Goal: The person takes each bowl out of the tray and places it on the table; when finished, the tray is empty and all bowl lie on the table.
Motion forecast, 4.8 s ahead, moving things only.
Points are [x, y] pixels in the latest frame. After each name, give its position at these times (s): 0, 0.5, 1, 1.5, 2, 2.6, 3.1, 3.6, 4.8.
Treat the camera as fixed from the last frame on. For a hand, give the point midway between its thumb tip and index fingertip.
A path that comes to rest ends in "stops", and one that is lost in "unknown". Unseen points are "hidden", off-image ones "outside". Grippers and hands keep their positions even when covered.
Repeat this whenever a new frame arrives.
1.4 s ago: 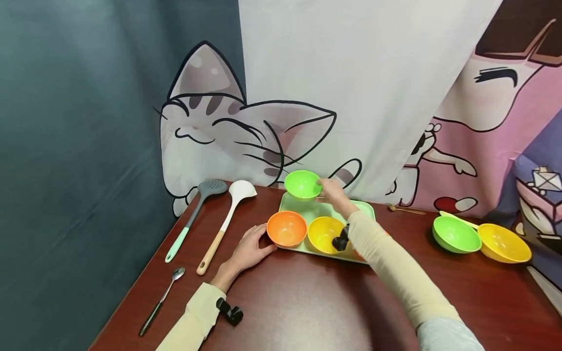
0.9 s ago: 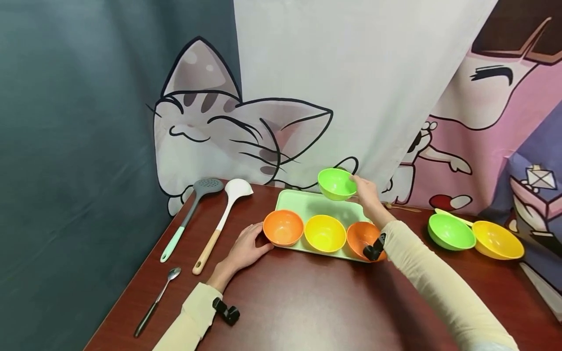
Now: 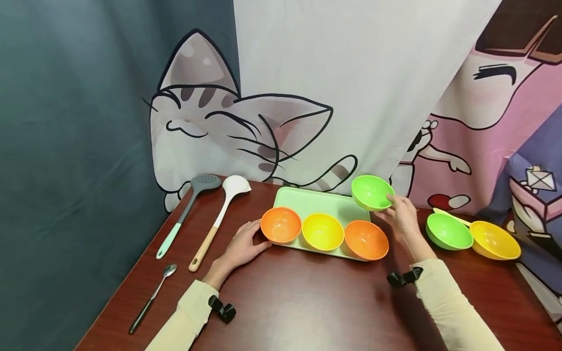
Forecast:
green bowl: [372, 192] [397, 210] [400, 222] [405, 225] stops
right hand: [390, 196] [416, 214] [416, 231] [424, 238] [428, 240] [429, 237] [427, 236] [429, 238] [411, 246]

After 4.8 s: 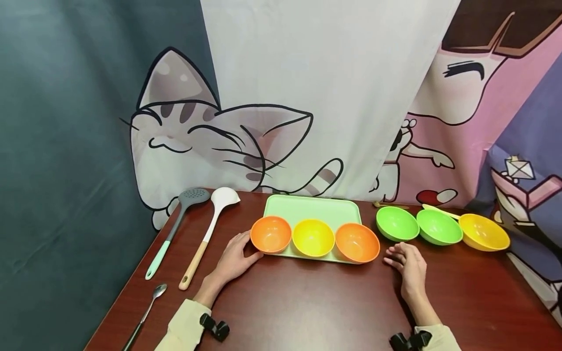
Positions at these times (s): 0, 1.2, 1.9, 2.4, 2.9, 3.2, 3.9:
orange bowl: [357, 243] [356, 242] [362, 245] [365, 247] [372, 252] [376, 255] [402, 264]
right hand: [400, 245] [373, 238] [378, 241] [382, 243] [390, 248] [393, 249] [420, 258]

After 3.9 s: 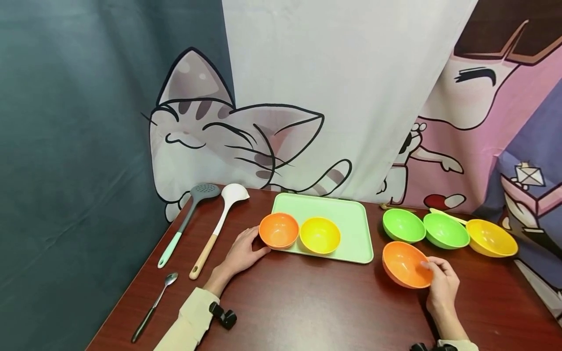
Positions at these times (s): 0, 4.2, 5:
orange bowl: [407, 265] [519, 280] [519, 280]
right hand: [426, 260] [548, 311] [521, 300]

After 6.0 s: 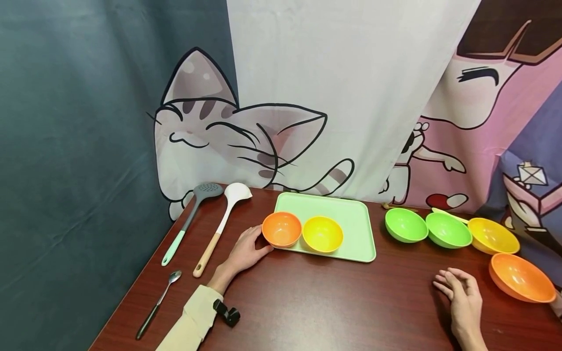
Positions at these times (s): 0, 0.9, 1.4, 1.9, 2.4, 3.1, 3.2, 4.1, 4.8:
right hand: [451, 271] [405, 255] [383, 245] [366, 239] [355, 234] [345, 232] stops

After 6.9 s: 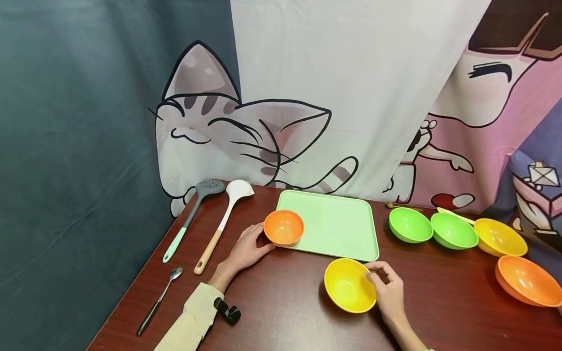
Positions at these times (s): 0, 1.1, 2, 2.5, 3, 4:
yellow bowl: [350, 286] [415, 278] [467, 274] [473, 273] stops
right hand: [368, 271] [440, 277] [496, 292] [501, 295] [505, 301] [400, 273]

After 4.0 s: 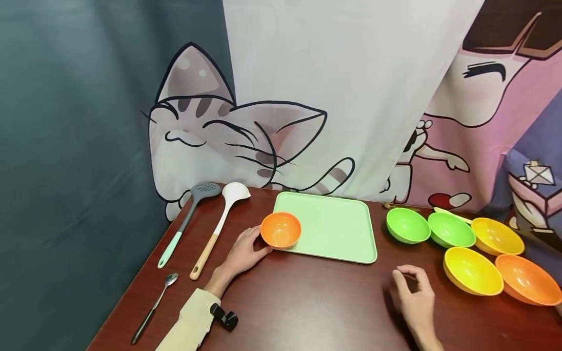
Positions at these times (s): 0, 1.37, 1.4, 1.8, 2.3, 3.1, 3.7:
orange bowl: [280, 230] [280, 230] [280, 230] [288, 234] [311, 259] [362, 284] [393, 273]
right hand: [398, 274] [295, 226] [296, 227] [305, 229] [328, 247] [377, 275] [416, 277]

